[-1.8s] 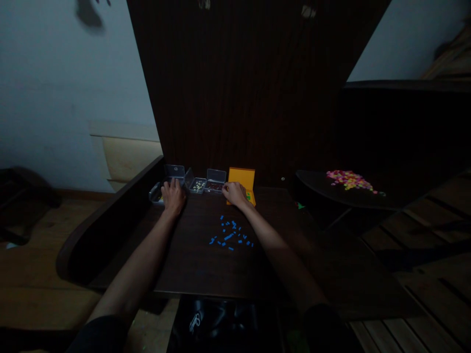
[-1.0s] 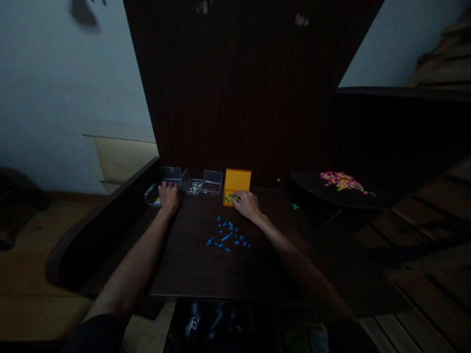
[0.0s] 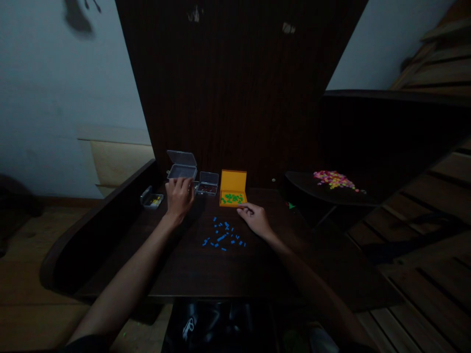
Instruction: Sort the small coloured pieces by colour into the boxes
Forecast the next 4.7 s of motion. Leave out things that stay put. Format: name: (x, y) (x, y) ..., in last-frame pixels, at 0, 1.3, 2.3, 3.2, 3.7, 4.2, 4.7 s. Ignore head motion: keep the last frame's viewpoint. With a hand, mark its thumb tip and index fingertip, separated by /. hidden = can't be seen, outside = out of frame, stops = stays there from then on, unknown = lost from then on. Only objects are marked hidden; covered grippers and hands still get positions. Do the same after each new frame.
clear plastic box with hinged lid: (182, 169) (238, 206) (224, 197) (213, 194) (212, 194) (215, 196) (216, 197)
left hand: (192, 186)/(193, 181) (228, 212)/(224, 195) (218, 206)/(214, 187) (212, 201)/(205, 184) (213, 203)/(207, 186) (214, 204)/(210, 187) (215, 205)/(210, 189)
right hand: (238, 210)/(237, 208) (249, 199)/(243, 207) (245, 203)/(239, 205) (234, 245)/(226, 218) (230, 241)/(224, 226) (235, 243)/(225, 225) (235, 240)/(229, 232)

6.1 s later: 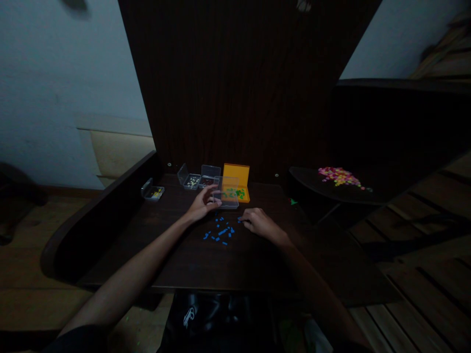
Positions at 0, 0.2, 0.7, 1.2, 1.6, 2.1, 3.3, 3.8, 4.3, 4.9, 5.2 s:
clear plastic box with hinged lid: (226, 197) (226, 198) (235, 205) (236, 205) (227, 198) (225, 196) (226, 197) (231, 202) (239, 209) stops
bunch of small blue pieces: (241, 220) (242, 219) (243, 208) (240, 211) (232, 204) (229, 201) (230, 202) (235, 207) hidden hidden hidden
left hand: (221, 204)/(218, 187) (222, 204)/(218, 187) (230, 214)/(228, 194) (231, 214)/(229, 194) (223, 205)/(219, 188) (220, 202)/(216, 186) (221, 203)/(217, 187) (226, 209)/(222, 192) (235, 219)/(233, 199) (235, 220)/(234, 200) (233, 216)/(231, 196)
right hand: (244, 223)/(238, 222) (245, 222)/(238, 222) (244, 207)/(240, 205) (247, 209)/(237, 209) (246, 217)/(241, 211) (241, 223)/(236, 221) (249, 222)/(239, 218) (250, 206)/(246, 205) (241, 210)/(237, 211) (244, 212)/(232, 211) (246, 207)/(236, 205)

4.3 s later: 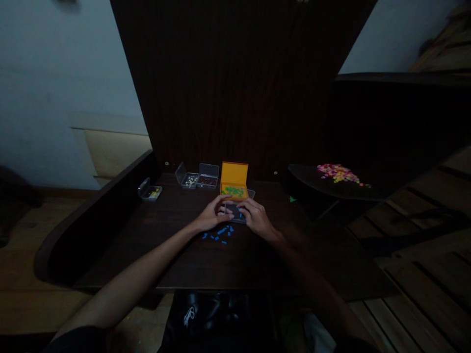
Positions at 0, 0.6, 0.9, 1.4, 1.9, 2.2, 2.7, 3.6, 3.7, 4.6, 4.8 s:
clear plastic box with hinged lid: (238, 208) (238, 209) (236, 207) (225, 195) stops
left hand: (234, 218)/(232, 198) (234, 219)/(233, 198) (232, 215)/(229, 195) (221, 202)/(216, 185) stops
right hand: (240, 209)/(235, 210) (243, 211)/(231, 210) (245, 205)/(234, 203) (226, 241)/(220, 220) (220, 247)/(213, 224) (223, 236)/(217, 229) (229, 231)/(224, 232) (234, 227)/(225, 233) stops

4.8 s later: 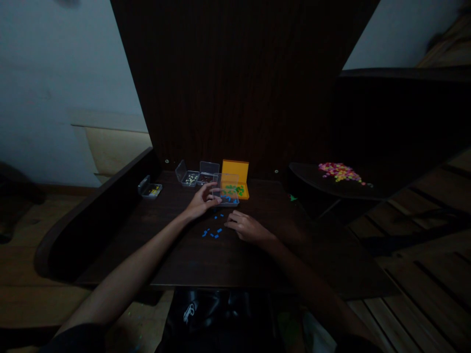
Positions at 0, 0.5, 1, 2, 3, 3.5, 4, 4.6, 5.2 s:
clear plastic box with hinged lid: (225, 194) (227, 196) (234, 204) (230, 200) (224, 194) (224, 194) (225, 196) (239, 205) (243, 207)
bunch of small blue pieces: hidden (234, 226) (234, 226) (234, 226) (234, 226) (236, 228) (234, 226) (236, 211) (234, 214)
left hand: (222, 202)/(217, 186) (222, 203)/(219, 187) (228, 212)/(227, 192) (226, 207)/(223, 190) (219, 200)/(215, 184) (220, 200)/(215, 185) (222, 203)/(217, 187) (235, 219)/(234, 198) (238, 224)/(238, 202)
right hand: (234, 226)/(224, 228) (236, 213)/(229, 215) (241, 206)/(235, 207) (252, 206)/(241, 201) (243, 227)/(228, 229) (239, 226)/(233, 231) (235, 223)/(230, 225) (238, 211)/(232, 211) (236, 213)/(230, 213)

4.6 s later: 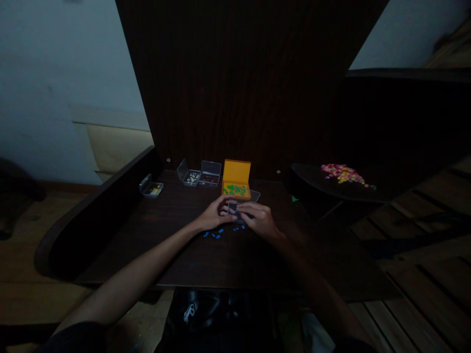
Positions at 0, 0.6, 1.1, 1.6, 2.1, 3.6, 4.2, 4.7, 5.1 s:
clear plastic box with hinged lid: (241, 206) (245, 208) (242, 204) (234, 199) (229, 194) (230, 195) (230, 196) (230, 197) (240, 207)
few small blue pieces: hidden hidden hidden (239, 227) (239, 227) (242, 222) (246, 220) (245, 210) (243, 208)
left hand: (236, 220)/(236, 199) (240, 225)/(240, 202) (237, 221)/(236, 197) (229, 209)/(225, 189) (225, 203)/(219, 185) (226, 204)/(221, 186) (226, 205)/(221, 187) (227, 207)/(222, 189) (236, 219)/(234, 197)
right hand: (240, 212)/(234, 212) (237, 213)/(232, 214) (240, 211)/(233, 204) (253, 203)/(246, 201) (238, 239)/(233, 219) (240, 223)/(238, 225) (246, 222)/(243, 223) (242, 211)/(241, 211) (242, 208)/(240, 208)

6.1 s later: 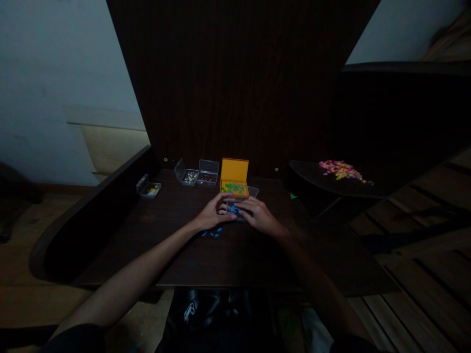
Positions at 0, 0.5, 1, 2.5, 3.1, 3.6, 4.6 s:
clear plastic box with hinged lid: (241, 204) (240, 204) (240, 204) (228, 194) (239, 204) (238, 204) (232, 199)
left hand: (235, 219)/(233, 197) (235, 219)/(234, 197) (235, 219)/(234, 196) (224, 204)/(219, 186) (234, 218)/(233, 197) (234, 218)/(233, 197) (227, 209)/(224, 189)
right hand: (239, 212)/(232, 209) (242, 209)/(233, 204) (244, 209)/(232, 205) (223, 226)/(221, 226) (237, 208)/(234, 208) (238, 209)/(233, 208) (232, 211)/(231, 207)

